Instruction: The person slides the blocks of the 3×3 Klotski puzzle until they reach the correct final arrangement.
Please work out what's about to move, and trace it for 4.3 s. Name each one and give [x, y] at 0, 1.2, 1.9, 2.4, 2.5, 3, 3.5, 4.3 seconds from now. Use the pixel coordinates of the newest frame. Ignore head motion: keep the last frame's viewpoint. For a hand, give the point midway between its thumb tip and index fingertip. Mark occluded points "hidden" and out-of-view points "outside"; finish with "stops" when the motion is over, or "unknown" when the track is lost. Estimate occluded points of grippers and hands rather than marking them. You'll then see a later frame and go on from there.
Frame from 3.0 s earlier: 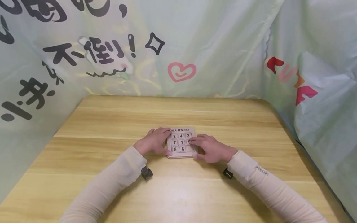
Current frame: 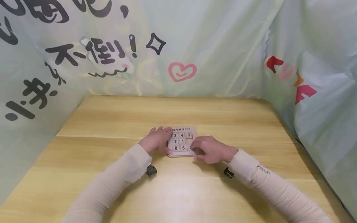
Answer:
right hand: [196, 153] [192, 145] [194, 145] [194, 147] [192, 146] [186, 143] [187, 142] [189, 141]

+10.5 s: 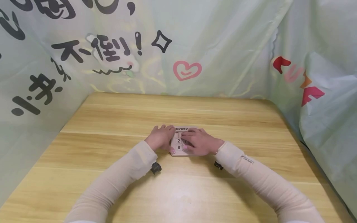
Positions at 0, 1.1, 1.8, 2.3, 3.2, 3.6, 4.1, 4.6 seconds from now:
number 2 tile: [178, 141] [178, 141] [178, 141] [178, 141] [185, 141] stops

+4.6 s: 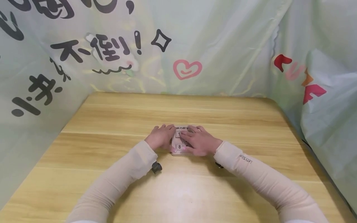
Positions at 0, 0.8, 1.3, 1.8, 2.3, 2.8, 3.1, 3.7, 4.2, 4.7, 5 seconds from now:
right hand: [184, 142] [184, 148] [186, 143] [182, 143] [189, 147] [190, 146] [194, 141] [190, 143] [197, 147] [196, 141] unknown

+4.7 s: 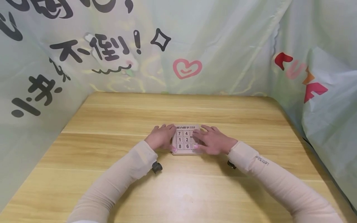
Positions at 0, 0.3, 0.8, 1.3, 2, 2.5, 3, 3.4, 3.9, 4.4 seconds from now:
number 1 tile: [180, 140] [180, 140] [180, 140] [180, 140] [182, 140] [187, 140] hidden hidden hidden hidden

